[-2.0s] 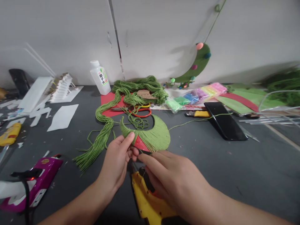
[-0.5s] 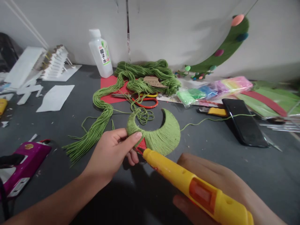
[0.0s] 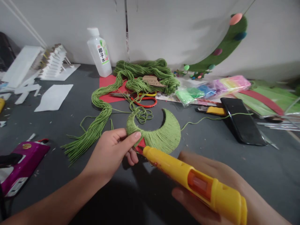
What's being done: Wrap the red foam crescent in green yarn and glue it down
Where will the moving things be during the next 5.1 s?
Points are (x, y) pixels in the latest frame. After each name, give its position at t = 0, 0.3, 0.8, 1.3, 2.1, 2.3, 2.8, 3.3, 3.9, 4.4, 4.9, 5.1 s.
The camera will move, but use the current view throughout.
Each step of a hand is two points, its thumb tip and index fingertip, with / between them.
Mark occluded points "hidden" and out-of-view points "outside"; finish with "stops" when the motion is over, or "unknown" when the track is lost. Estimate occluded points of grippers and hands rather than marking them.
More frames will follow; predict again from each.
red foam crescent wrapped in green yarn: (158, 139) (158, 137) (158, 136) (159, 137) (160, 139) (160, 139) (160, 139) (160, 140) (160, 140) (160, 138) (157, 141) (151, 135)
yellow hot glue gun: (193, 180) (192, 171) (194, 172) (191, 169) (190, 177) (190, 176) (191, 176) (192, 177) (195, 174) (193, 169) (184, 215) (149, 216)
left hand: (141, 133)/(138, 148) (142, 134)/(139, 147) (141, 133)/(138, 145) (141, 133)/(138, 146) (141, 133)/(139, 146) (141, 134)/(139, 147) (141, 135)/(139, 148) (141, 135)/(139, 148) (142, 136)/(140, 148) (140, 133)/(138, 146) (137, 129)/(132, 141) (133, 123)/(127, 135)
right hand: (171, 181)/(187, 190) (176, 173)/(193, 184) (177, 171)/(191, 184) (176, 173)/(192, 187) (177, 176)/(191, 187) (174, 181)/(190, 191) (174, 183)/(190, 195) (174, 186)/(187, 197) (173, 180)/(184, 187) (177, 171)/(197, 187) outside outside/(159, 222)

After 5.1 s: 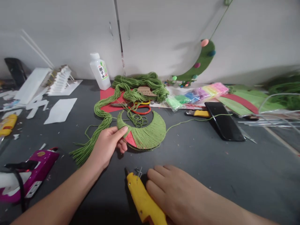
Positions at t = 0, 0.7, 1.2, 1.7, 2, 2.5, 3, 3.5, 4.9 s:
red foam crescent wrapped in green yarn: (145, 137) (140, 128) (142, 128) (144, 128) (147, 131) (153, 141) (150, 144) (151, 151) (153, 151)
long green yarn strand: (195, 121) (195, 121) (195, 121) (195, 121) (195, 121) (191, 123) (188, 126) (193, 126) (206, 126)
left hand: (130, 128)/(126, 138) (123, 126)/(121, 131) (123, 130)/(122, 132) (127, 134)/(128, 135) (137, 134)/(135, 138) (140, 144)/(138, 143) (140, 143)/(137, 148) (146, 156)/(145, 159) (143, 151)/(140, 152)
right hand: (157, 217)/(154, 206) (137, 161)/(134, 157) (146, 158)/(138, 159) (145, 155)/(139, 152) (145, 155)/(141, 153) (144, 166)/(143, 169) (144, 170)/(139, 176) (150, 157)/(151, 163) (157, 137)/(158, 143)

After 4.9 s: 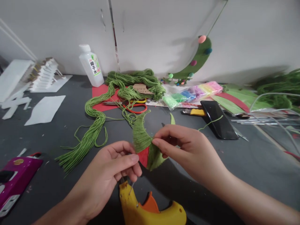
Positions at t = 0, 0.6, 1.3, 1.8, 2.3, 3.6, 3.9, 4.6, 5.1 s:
red foam crescent wrapped in green yarn: (151, 155) (150, 156) (152, 169) (173, 134) (169, 135) (152, 163) (138, 146) (158, 126) (176, 109)
long green yarn strand: (205, 126) (203, 128) (206, 131) (213, 130) (221, 130) (180, 140) (134, 115) (170, 122) (220, 125)
left hand: (139, 155)/(136, 157) (137, 155)/(139, 157) (137, 153)/(136, 163) unknown
right hand: (155, 139)/(156, 146) (152, 144)/(155, 152) (151, 154)/(153, 161) unknown

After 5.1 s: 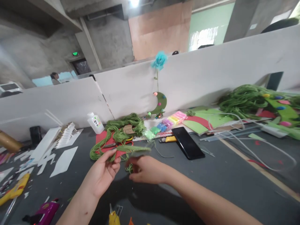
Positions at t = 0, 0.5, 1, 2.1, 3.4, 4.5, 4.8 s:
red foam crescent wrapped in green yarn: (127, 149) (114, 133) (139, 187) (137, 170) (142, 166) (137, 162) (135, 165)
long green yarn strand: (158, 152) (157, 159) (175, 186) (162, 176) (128, 156) (139, 163) (139, 162)
left hand: (115, 152)/(114, 152) (107, 137)/(105, 138) (131, 175)/(129, 177) (128, 150)/(130, 159) (125, 156)/(126, 162) (139, 172)/(146, 167) (139, 178)/(144, 165)
right hand: (136, 180)/(128, 172) (192, 174)/(185, 176) (134, 172)/(133, 175) (135, 153)/(140, 154) (141, 149)/(142, 151) (139, 153)/(139, 153) (140, 156)/(136, 161)

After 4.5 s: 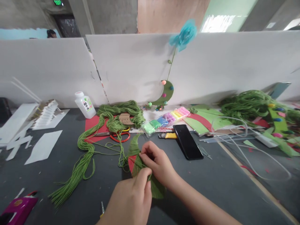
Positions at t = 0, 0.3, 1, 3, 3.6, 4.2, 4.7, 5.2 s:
red foam crescent wrapped in green yarn: (141, 167) (137, 170) (142, 181) (101, 180) (120, 190) (121, 190) (125, 188) (128, 193)
long green yarn strand: (143, 169) (142, 166) (147, 184) hidden (131, 188) (150, 197) stops
left hand: (144, 181)/(151, 173) (141, 186)/(148, 170) (132, 162)/(133, 157) (105, 151)/(105, 159) (121, 170)/(121, 184) (123, 170)/(123, 185) (126, 168)/(129, 177) (128, 174)/(127, 188)
right hand: (143, 155)/(143, 156) (144, 159)/(139, 166) (138, 158)/(140, 164) unknown

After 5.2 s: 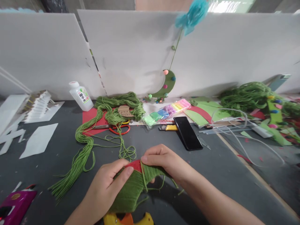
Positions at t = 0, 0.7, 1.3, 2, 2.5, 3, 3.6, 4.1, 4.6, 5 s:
red foam crescent wrapped in green yarn: (132, 184) (125, 179) (132, 193) (136, 201) (141, 211) (139, 200) (139, 204) (140, 209) (142, 214) (143, 212)
long green yarn strand: (157, 189) (146, 185) (153, 188) (145, 172) (147, 177) stops
left hand: (132, 165)/(130, 179) (129, 158)/(132, 157) (132, 176)/(137, 166) (136, 189)/(144, 189) (135, 197)/(147, 202) (136, 188)/(149, 180) (144, 179)/(145, 183) (145, 183)/(146, 187) (146, 189)/(148, 195) (148, 190)/(146, 196)
right hand: (140, 157)/(144, 169) (141, 158)/(144, 159) (144, 159)/(147, 164) (143, 155)/(147, 161) (144, 159)/(148, 166) (147, 162)/(150, 169) (149, 169)/(152, 175) (150, 165)/(151, 172) (148, 164)/(149, 169) (148, 165)/(148, 172)

